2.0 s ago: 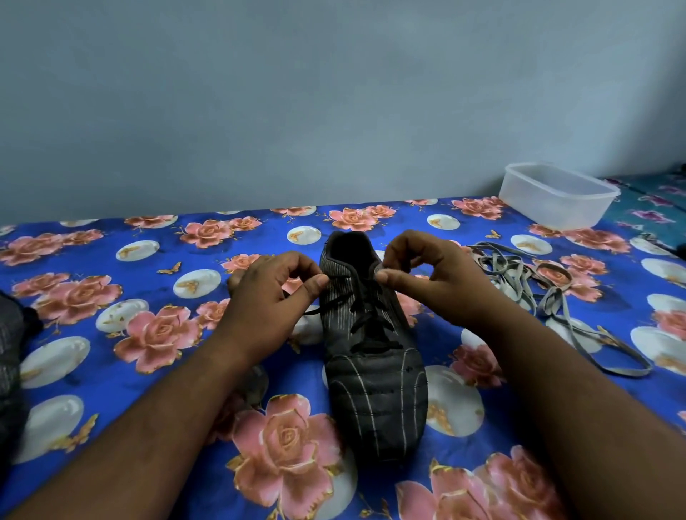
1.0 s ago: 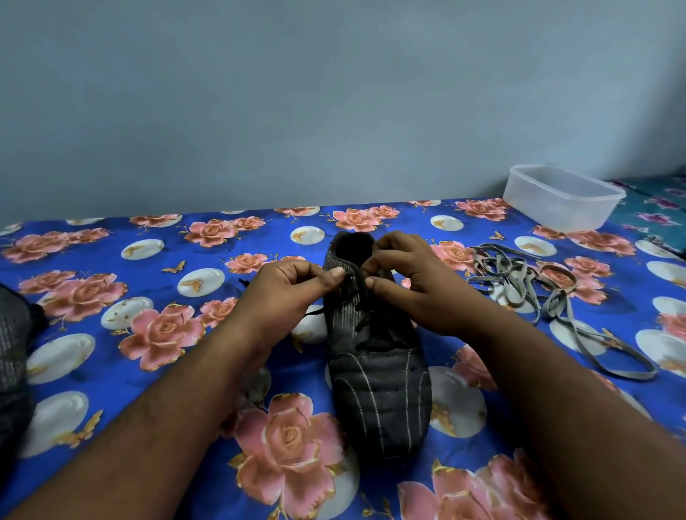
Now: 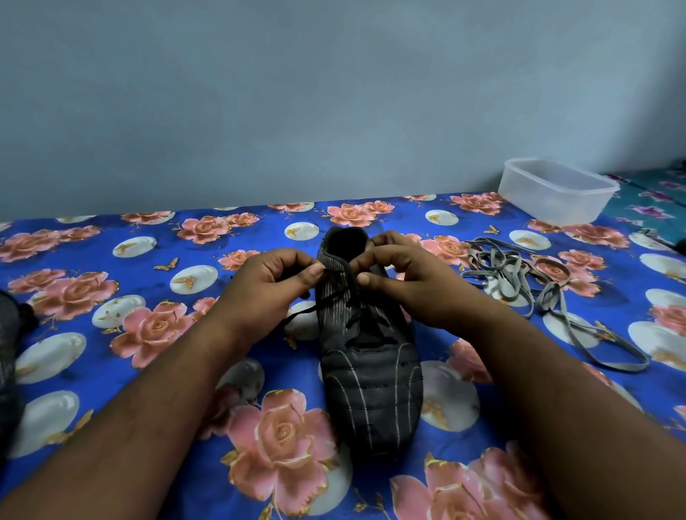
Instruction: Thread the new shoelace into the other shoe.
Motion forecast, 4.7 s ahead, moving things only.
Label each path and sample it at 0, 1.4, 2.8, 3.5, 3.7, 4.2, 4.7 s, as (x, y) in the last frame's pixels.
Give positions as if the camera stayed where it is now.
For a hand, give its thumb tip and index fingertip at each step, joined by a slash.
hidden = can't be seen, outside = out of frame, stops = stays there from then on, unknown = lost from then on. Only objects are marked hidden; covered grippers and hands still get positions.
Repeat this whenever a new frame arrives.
black shoelace: (336, 291) (344, 283) (328, 288) (324, 294) (344, 292) (331, 284) (385, 257)
left hand: (318, 268)/(324, 277) (331, 270)/(329, 273) (301, 262)/(306, 276) (286, 259)/(274, 267) (332, 294)/(298, 326) (320, 262)/(335, 294) (355, 285)/(354, 290)
right hand: (357, 280)/(349, 273) (356, 267)/(349, 266) (360, 277)/(348, 265) (375, 278)/(362, 253) (379, 259)/(372, 243) (343, 280)/(345, 275) (410, 213)/(398, 217)

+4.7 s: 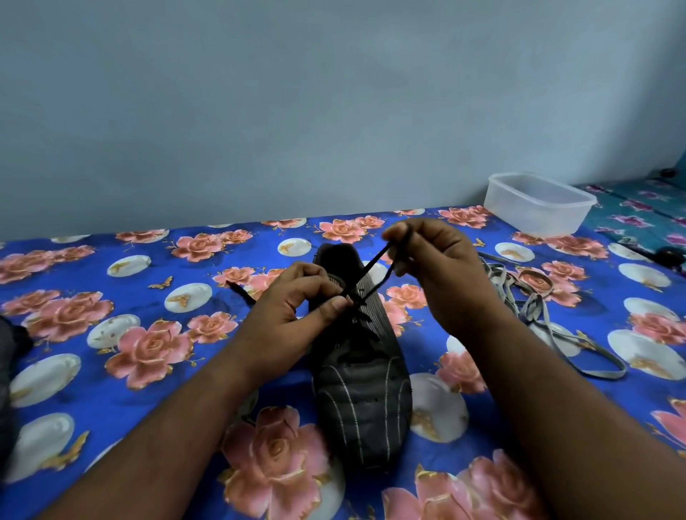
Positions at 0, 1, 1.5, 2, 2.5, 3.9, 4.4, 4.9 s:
black shoelace: (373, 273) (366, 290) (358, 296) (377, 279) (379, 269) (344, 296) (350, 284) (347, 294)
left hand: (345, 302)/(344, 307) (352, 292)/(355, 291) (352, 300)/(352, 300) (330, 291)/(328, 299) (320, 266)/(329, 266) (336, 299)/(339, 297) (299, 275)/(300, 281) (342, 292)/(344, 288)
right hand: (395, 232)/(384, 237) (373, 266)/(355, 263) (359, 293)/(364, 300) (418, 262)/(426, 266) (405, 235)/(403, 250) (352, 285)/(335, 274) (382, 264)/(382, 278) (354, 287)/(355, 295)

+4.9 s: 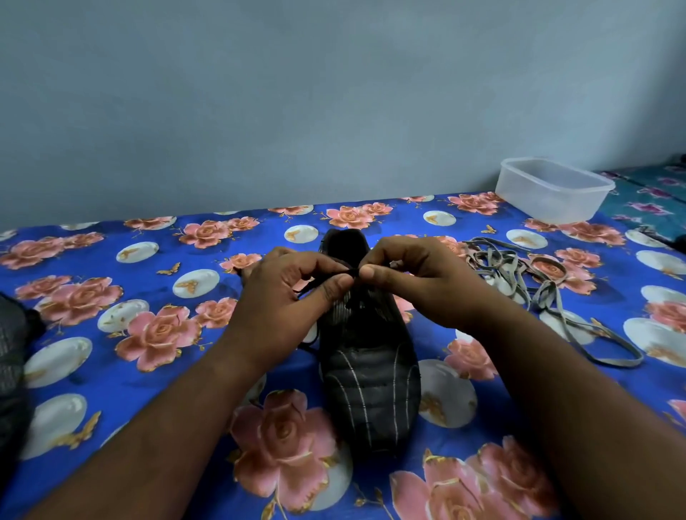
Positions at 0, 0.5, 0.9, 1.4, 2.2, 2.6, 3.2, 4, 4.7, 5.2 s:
black shoelace: (355, 279) (361, 275) (366, 277) (354, 287) (357, 285) (358, 283) (376, 271) (372, 273) (361, 292) (360, 290)
left hand: (350, 277)/(352, 272) (357, 272)/(362, 260) (361, 266)/(364, 263) (351, 256)/(347, 256) (349, 277)/(353, 282) (354, 274)/(357, 277) (307, 260)/(306, 256) (309, 282)/(303, 297) (348, 294)/(339, 290) (341, 292)/(325, 279)
right hand: (362, 272)/(363, 279) (366, 267)/(371, 271) (371, 267)/(372, 269) (372, 272)/(354, 260) (368, 273)/(356, 262) (370, 282)/(370, 279) (488, 211)/(484, 212) (421, 239)/(421, 240) (370, 280)/(371, 273) (374, 269)/(378, 264)

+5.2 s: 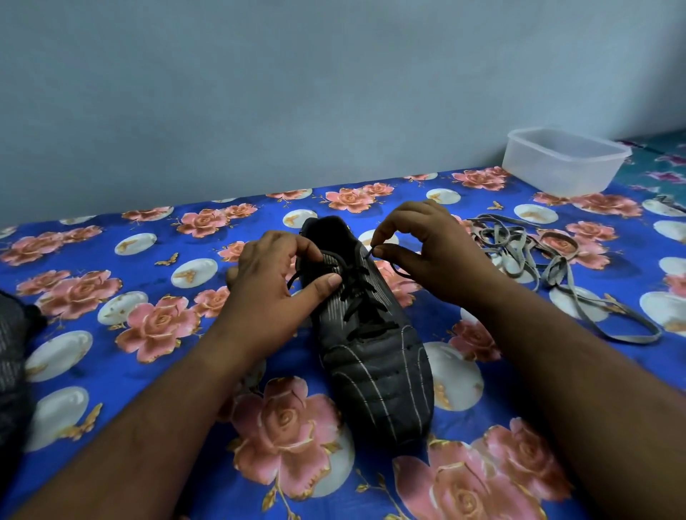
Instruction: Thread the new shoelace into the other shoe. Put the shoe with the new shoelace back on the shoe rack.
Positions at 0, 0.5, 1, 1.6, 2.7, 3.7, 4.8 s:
black shoe with white stitching: (369, 340) (355, 323) stops
black shoe with white stitching: (14, 370) (14, 370) (14, 370) (14, 370) (14, 370) (30, 358) (284, 306)
black shoelace: (360, 273) (358, 271) (351, 258) (367, 285) (409, 448) (346, 376) (346, 376)
left hand: (337, 276)/(321, 263) (311, 258)/(308, 280) (300, 254)/(288, 271) (328, 382)/(341, 401) outside outside (258, 411)/(260, 405)
right hand: (374, 251)/(377, 245) (381, 247)/(382, 246) (383, 241)/(392, 246) (444, 343)/(447, 369) outside outside (293, 418)/(321, 353)

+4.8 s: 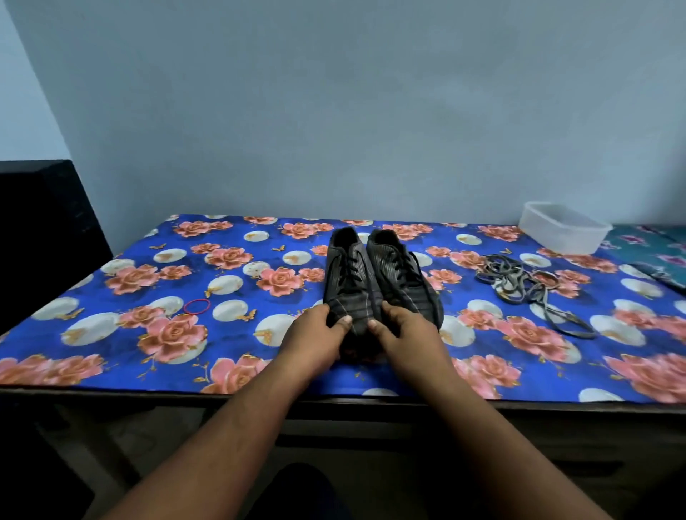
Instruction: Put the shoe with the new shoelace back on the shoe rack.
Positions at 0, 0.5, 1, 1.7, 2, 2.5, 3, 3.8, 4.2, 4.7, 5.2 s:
black shoelace: (352, 270) (352, 270) (365, 331) (368, 367) (367, 368) (352, 338) (363, 313) (354, 293) (343, 278) (347, 246) (346, 251)
left hand: (351, 316)/(347, 319) (326, 335)/(342, 329) (356, 386)/(366, 384) (371, 419)/(378, 420) (332, 369)/(336, 379) (342, 338)/(356, 344) (346, 302)/(351, 315) (347, 295)/(345, 304) (345, 294)/(341, 304) (337, 234)/(332, 242) (333, 243)/(339, 245)
right hand: (369, 321)/(383, 300) (373, 329)/(379, 330) (378, 367)/(378, 350) (380, 403)/(384, 409) (384, 358)/(391, 370) (350, 358)/(358, 376) (385, 315)/(397, 323) (361, 306)/(350, 263) (357, 276)/(344, 271) (345, 236)/(361, 242) (350, 234)/(358, 243)

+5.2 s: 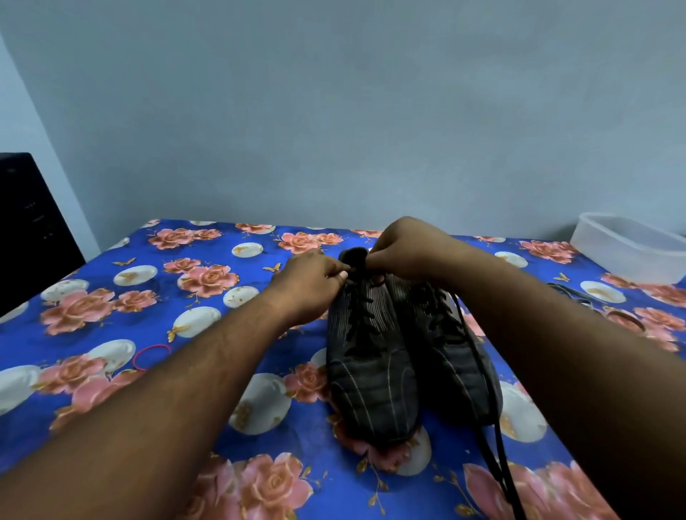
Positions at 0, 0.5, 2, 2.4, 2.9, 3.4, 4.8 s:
black shoelace: (477, 375) (477, 375) (521, 425) (538, 442) (550, 458) (556, 474) (452, 321)
black shoelace: (359, 285) (365, 309) (365, 309) (365, 309) (365, 309) (365, 309) hidden
left hand: (342, 270)/(349, 271) (334, 282)/(341, 272) (475, 419)/(438, 424) (496, 461)/(491, 492) (515, 482)/(515, 511) (496, 423)/(509, 470) (446, 332)/(432, 350)
right hand: (365, 261)/(376, 273) (379, 243)/(370, 252) (522, 481)/(530, 517) (532, 469)/(534, 503) (530, 498)/(514, 517) (543, 514)/(529, 514) (442, 308)/(418, 291)

